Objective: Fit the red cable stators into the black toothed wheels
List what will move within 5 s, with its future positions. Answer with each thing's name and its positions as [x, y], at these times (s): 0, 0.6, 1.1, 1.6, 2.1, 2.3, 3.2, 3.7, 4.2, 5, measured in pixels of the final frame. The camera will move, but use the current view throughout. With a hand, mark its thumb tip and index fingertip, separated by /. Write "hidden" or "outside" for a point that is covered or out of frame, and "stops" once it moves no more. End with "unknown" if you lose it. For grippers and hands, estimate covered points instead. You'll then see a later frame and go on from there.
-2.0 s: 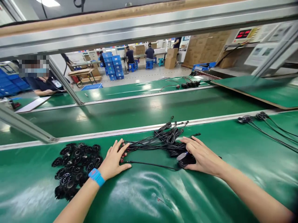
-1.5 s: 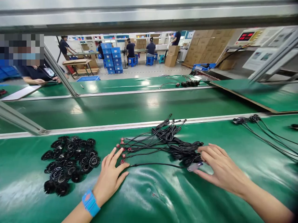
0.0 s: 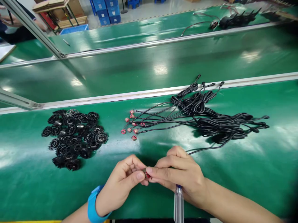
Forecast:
clear-handled screwdriver: [179, 201] [181, 199] [181, 197] [177, 198] [192, 178] [204, 157] [155, 184] [154, 189] [156, 188] [185, 155]
red stator with black cable: [148, 175] [147, 171] [146, 170] [145, 174] [158, 170] [173, 163] [142, 165] [141, 167] [144, 166] [147, 162]
black toothed wheel: hidden hidden hidden hidden hidden [95, 139] [143, 166] [143, 169] [144, 169] [147, 164]
left hand: [146, 171]/[145, 174] [147, 173]/[147, 167] [147, 174]/[145, 169] [145, 173]/[144, 170] [113, 151]/[113, 137] [97, 146]/[105, 134] [143, 176]/[144, 160] [150, 178]/[148, 161] [151, 177]/[149, 159] [149, 173]/[153, 167]
right hand: [155, 177]/[149, 171] [156, 172]/[152, 168] [154, 168]/[150, 167] [153, 175]/[149, 165] [162, 161]/[161, 166] [175, 156]/[171, 159] [151, 163]/[149, 165] [157, 171]/[147, 165] [151, 167]/[147, 166] [169, 158]/[171, 138]

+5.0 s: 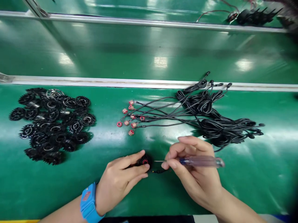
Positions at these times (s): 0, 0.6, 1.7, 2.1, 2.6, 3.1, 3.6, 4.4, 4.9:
clear-handled screwdriver: [196, 162] [179, 164] [174, 170] [181, 167] [152, 157] [150, 153] [174, 174] [201, 162] [218, 147]
red stator with black cable: [145, 162] [145, 161] [144, 170] [143, 174] stops
black toothed wheel: [144, 163] [144, 162] [145, 164] [144, 175] stops
red stator with black cable: [131, 133] [131, 133] [131, 133] [131, 133] [135, 134] [138, 145] [144, 159] [165, 149] [188, 143]
black toothed wheel: hidden hidden hidden hidden hidden hidden hidden [81, 139] [113, 146]
left hand: [145, 173]/[150, 167] [145, 171]/[149, 168] [148, 173]/[142, 169] [133, 141]/[127, 132] [131, 140]/[132, 139] [135, 147]/[139, 142] [143, 166]/[141, 156] [109, 146]/[98, 135] unknown
right hand: [172, 160]/[181, 141] [162, 165]/[173, 146] [161, 172]/[165, 160] [170, 160]/[168, 164] [148, 149]/[143, 143] [146, 146]/[145, 145] [148, 170]/[147, 151] [171, 146]/[166, 149] [186, 142]/[181, 146]

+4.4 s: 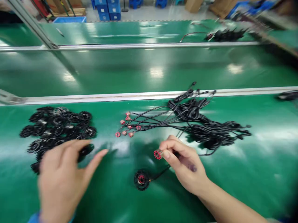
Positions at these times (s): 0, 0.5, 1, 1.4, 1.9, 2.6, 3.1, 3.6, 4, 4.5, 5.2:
clear-handled screwdriver: [187, 163] [198, 148] [153, 181] [153, 179] [156, 183] [159, 179] [177, 163] [168, 159] [166, 159] [160, 160] [215, 166]
red stator with black cable: [158, 154] [176, 147] [139, 159] [139, 161] [139, 162] [140, 160] [141, 161] [141, 163] [141, 162] [141, 166] [141, 170]
black toothed wheel: [86, 149] [114, 154] [137, 158] [138, 161] [141, 162] [140, 161] [141, 162] [140, 165] [141, 165] [142, 164] [141, 170]
right hand: [162, 151]/[158, 153] [173, 146]/[171, 150] [148, 162]/[142, 158] [145, 162]/[140, 160] [144, 165]/[140, 161] [149, 166]/[143, 160] [167, 166]/[162, 157] [162, 162]/[165, 160] [160, 163]/[154, 157] [157, 160]/[151, 166] [198, 156]/[205, 158]

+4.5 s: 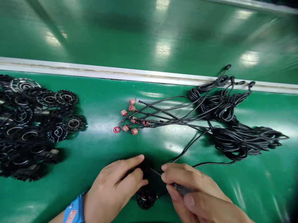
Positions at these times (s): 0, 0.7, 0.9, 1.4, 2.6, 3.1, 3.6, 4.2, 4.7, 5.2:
clear-handled screwdriver: [184, 190] hidden hidden outside [296, 157] [297, 159] [287, 156] [277, 152] [271, 149] [209, 151]
red stator with black cable: [143, 174] [142, 181] stops
black toothed wheel: [144, 170] [142, 181] stops
red stator with black cable: [146, 123] [146, 123] [146, 123] [146, 123] [146, 123] [146, 123] [146, 123] [146, 123] [141, 139] [139, 164]
bundle of black cables with red stators: [223, 121] [223, 121] [223, 121] [218, 115] [213, 114] [223, 115] [222, 114] [229, 120] stops
left hand: [142, 180]/[141, 175] [143, 186]/[139, 163] [129, 129]/[132, 120] [141, 122]/[137, 116] [152, 129]/[151, 129] [165, 134]/[163, 131] [151, 103]/[142, 95] [144, 120]/[139, 114] [147, 148]/[147, 143] [147, 176]/[142, 162]

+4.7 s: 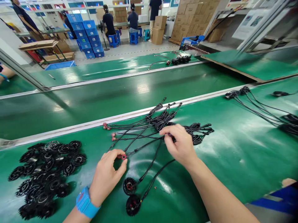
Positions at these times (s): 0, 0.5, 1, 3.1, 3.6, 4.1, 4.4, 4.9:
clear-handled screwdriver: [170, 136] [158, 149] hidden hidden [156, 140] [154, 140] [151, 138] [150, 139]
red stator with black cable: [124, 157] [125, 176] [128, 175] [164, 140] [128, 162] stops
black toothed wheel: hidden hidden hidden hidden [124, 165] [132, 165] [131, 168] [131, 165]
left hand: [125, 159]/[125, 157] [128, 178]/[126, 173] [131, 179]/[127, 174] unknown
right hand: [165, 136]/[159, 136] [135, 170]/[133, 168] [133, 177]/[130, 170] [161, 139]/[164, 146] [134, 160]/[133, 161] [135, 160]/[133, 163] [133, 162]/[132, 163] [134, 161]/[131, 162]

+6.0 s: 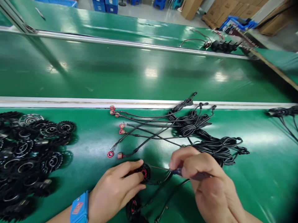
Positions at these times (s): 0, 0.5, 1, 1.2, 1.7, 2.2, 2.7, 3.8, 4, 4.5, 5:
clear-handled screwdriver: [189, 173] [178, 173] [176, 178] [173, 178] [227, 150] [172, 141] [165, 136] [158, 142] [159, 146] [149, 180] [146, 191]
red stator with black cable: [144, 174] [144, 173] [143, 174] [144, 178] [144, 191] stops
black toothed wheel: [143, 173] [144, 174] [144, 174] [145, 174] [143, 191] stops
red stator with black cable: [122, 131] [122, 131] [122, 131] [122, 131] [122, 131] [122, 131] [121, 140] [115, 164] [124, 175] [122, 195] [118, 189]
red stator with black cable: [111, 154] [111, 154] [111, 154] [111, 154] [111, 154] [112, 146] [105, 125] [101, 129] stops
left hand: [143, 185]/[145, 180] [142, 183]/[145, 178] [141, 184]/[145, 178] [143, 184]/[146, 177] [141, 184]/[137, 164] [121, 146]/[118, 149] [118, 125]/[113, 126] [115, 157]/[116, 147] [114, 176]/[119, 169] [124, 203]/[120, 184] [121, 205]/[118, 184]
right hand: [219, 182]/[189, 177] [180, 178]/[174, 177] [176, 186]/[166, 186] [172, 186]/[165, 186] [270, 157]/[239, 160] [144, 151]/[139, 144] [138, 149]/[138, 147] [129, 165]/[131, 164] [134, 171]/[133, 170] [142, 180]/[140, 184] [126, 193]/[119, 183]

